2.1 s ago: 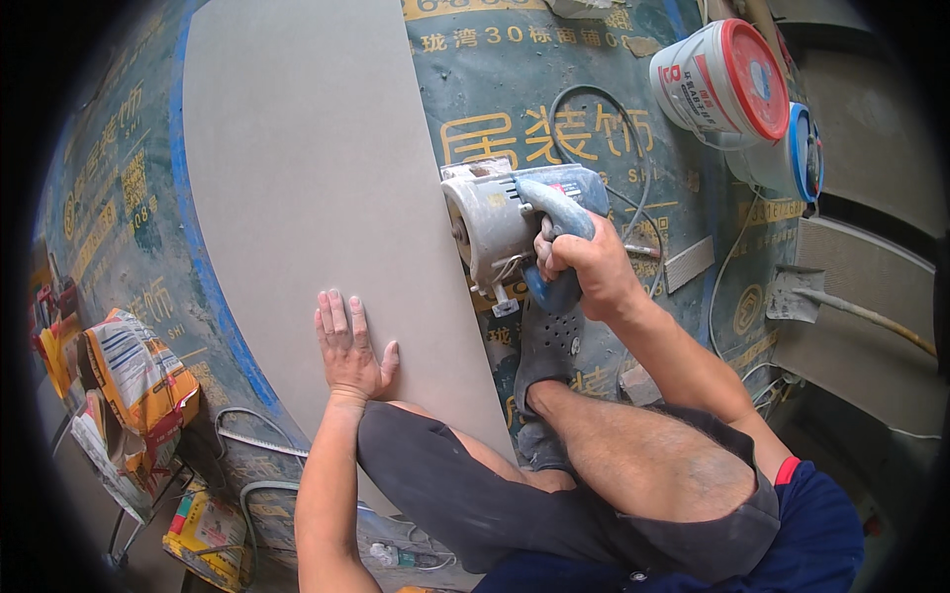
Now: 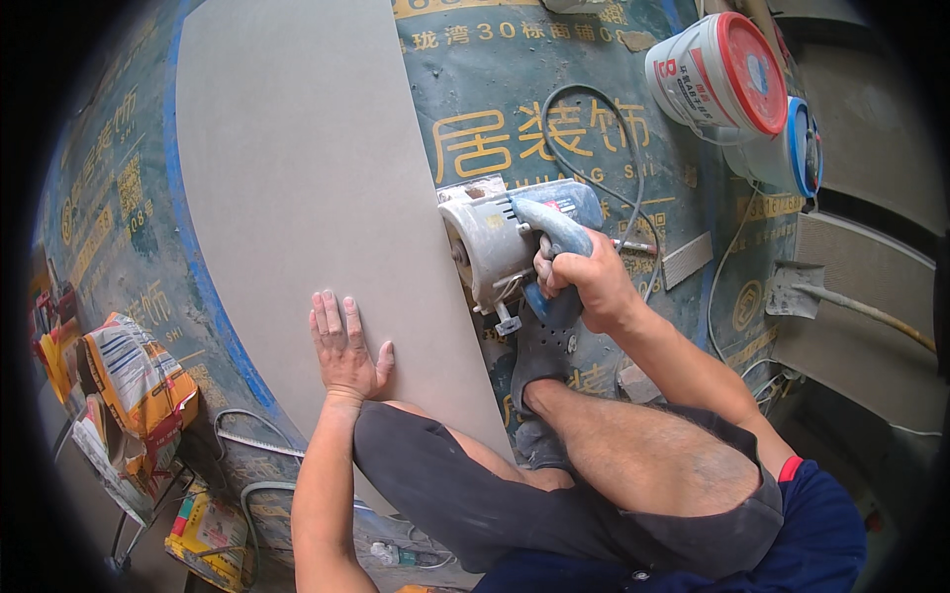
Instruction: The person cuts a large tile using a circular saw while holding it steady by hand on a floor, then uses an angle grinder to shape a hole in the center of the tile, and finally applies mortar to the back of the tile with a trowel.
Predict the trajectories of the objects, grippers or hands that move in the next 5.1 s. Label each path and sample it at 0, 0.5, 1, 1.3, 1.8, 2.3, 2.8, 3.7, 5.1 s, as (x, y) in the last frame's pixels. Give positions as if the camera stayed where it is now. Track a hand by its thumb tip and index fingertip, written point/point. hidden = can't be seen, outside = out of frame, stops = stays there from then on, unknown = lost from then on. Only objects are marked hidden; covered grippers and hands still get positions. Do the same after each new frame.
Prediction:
blue and silver circular saw: (518, 237) (519, 244) (521, 253) (523, 248) (524, 261) (525, 267) (524, 264) (529, 282) (640, 367)
right hand: (551, 264)/(535, 258) (551, 271)/(546, 273) (559, 292)/(548, 277) (559, 287)/(549, 273) (552, 293)/(544, 290) (553, 300)/(547, 297) (555, 296)/(548, 295) (562, 321)/(552, 313) (690, 413)/(680, 381)

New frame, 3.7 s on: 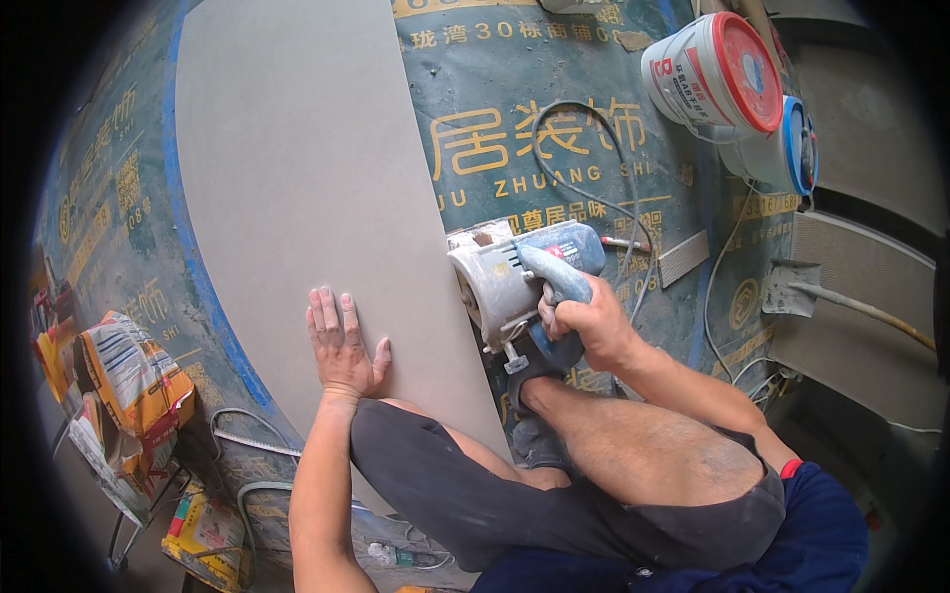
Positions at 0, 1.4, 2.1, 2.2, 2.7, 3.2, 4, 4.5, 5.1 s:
blue and silver circular saw: (525, 277) (638, 361) (586, 330) (586, 326) (555, 291) (531, 284) (526, 292) (523, 283) (526, 293)
right hand: (559, 317)/(549, 309) (688, 407)/(678, 375) (606, 348)/(601, 354) (604, 345)/(599, 350) (573, 313)/(567, 317) (552, 306)/(547, 306) (547, 306)/(544, 310) (550, 296)/(542, 300) (552, 309)/(546, 312)

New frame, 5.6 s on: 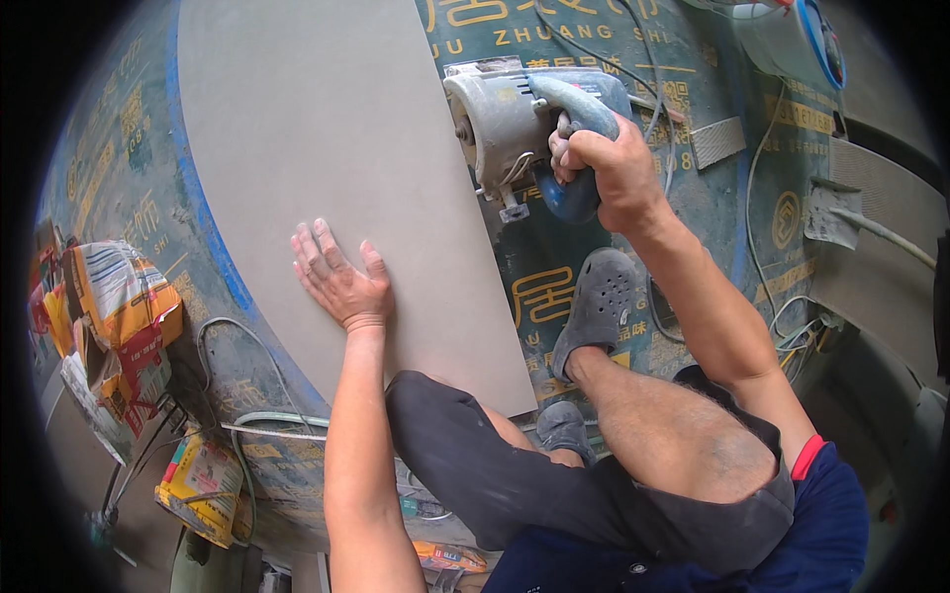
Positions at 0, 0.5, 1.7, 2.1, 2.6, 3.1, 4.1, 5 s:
blue and silver circular saw: (531, 123) (532, 124) (534, 140) (537, 147) (542, 158) (545, 168) (551, 192) (554, 208)
right hand: (568, 142)/(568, 153) (567, 141)/(564, 148) (568, 160)/(546, 142) (579, 179)/(565, 158) (573, 180)/(551, 164) (577, 194)/(567, 192) (587, 220)/(577, 219) (587, 238)/(575, 232)

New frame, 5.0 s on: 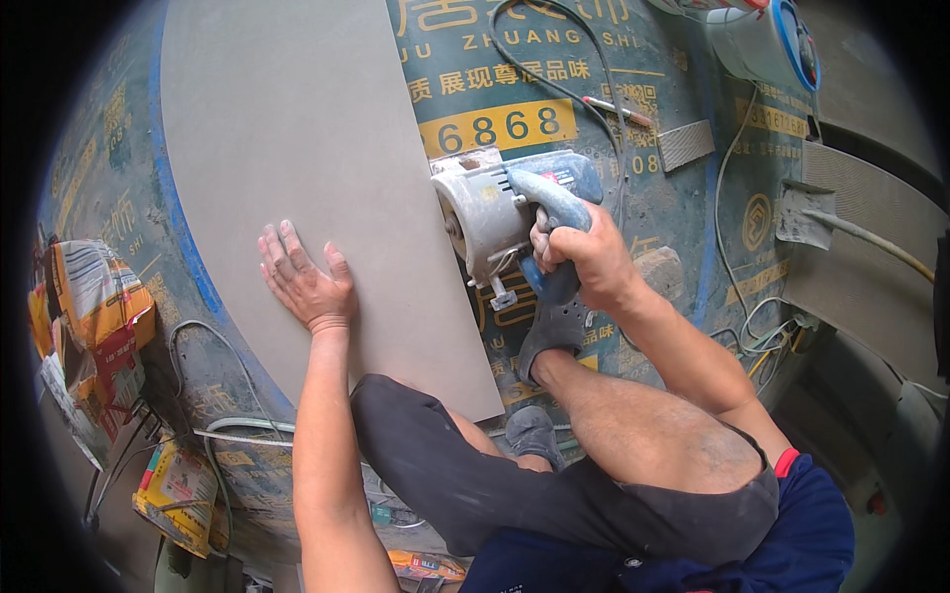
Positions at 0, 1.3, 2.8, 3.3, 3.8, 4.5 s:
blue and silver circular saw: (514, 209) (516, 223) (522, 240) (523, 250) (524, 259) (598, 216)
right hand: (547, 238)/(534, 233) (550, 252)/(539, 250) (552, 275)/(541, 270) (558, 288)/(549, 282) (558, 299)/(549, 295) (663, 274)/(648, 245)

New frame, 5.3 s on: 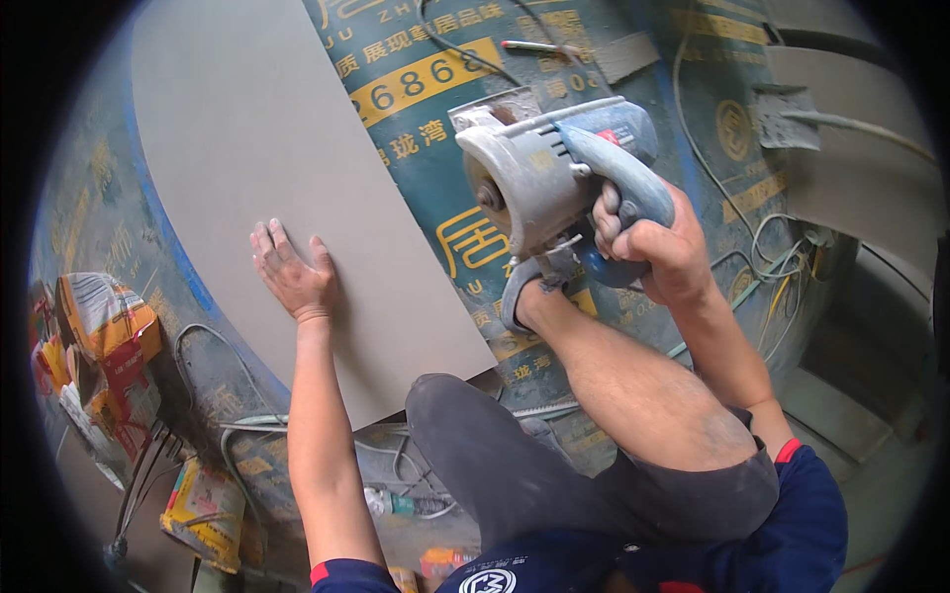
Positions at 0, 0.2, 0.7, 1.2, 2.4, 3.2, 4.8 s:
blue and silver circular saw: (561, 170) (610, 245) (880, 343) (575, 211) (471, 200) (472, 206) (479, 219)
left hand: (314, 238)/(274, 219) (307, 240)/(272, 224) (308, 296)/(276, 280) (310, 302)/(276, 285) (321, 282)/(274, 286) stops
right hand: (625, 236)/(606, 203) (686, 308)/(665, 267) (853, 389)/(870, 367) (627, 234)/(617, 227) (503, 223)/(495, 218) (499, 222)/(497, 224) (509, 240)/(505, 241)

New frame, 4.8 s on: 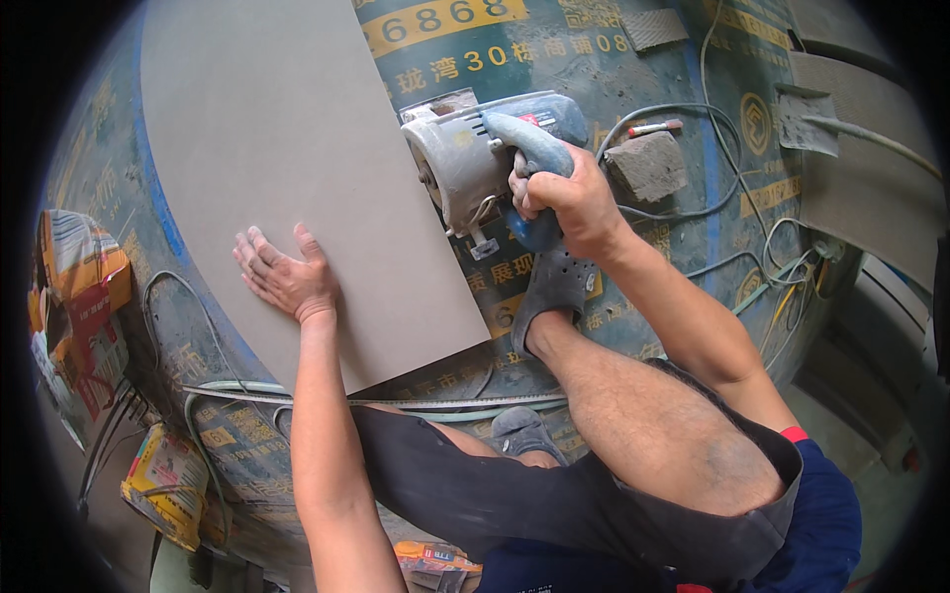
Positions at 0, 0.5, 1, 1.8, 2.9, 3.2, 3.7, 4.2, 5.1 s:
blue and silver circular saw: (493, 154) (495, 157) (498, 165) (502, 180) (508, 202) (509, 208) (517, 232) (527, 249) (529, 265)
right hand: (526, 180)/(521, 183) (523, 184)/(521, 184) (527, 190)/(525, 194) (530, 206)/(525, 206) (537, 228)/(535, 228) (536, 237)/(534, 236) (543, 264)/(539, 259) (552, 270)/(546, 267) (557, 297)/(549, 290)

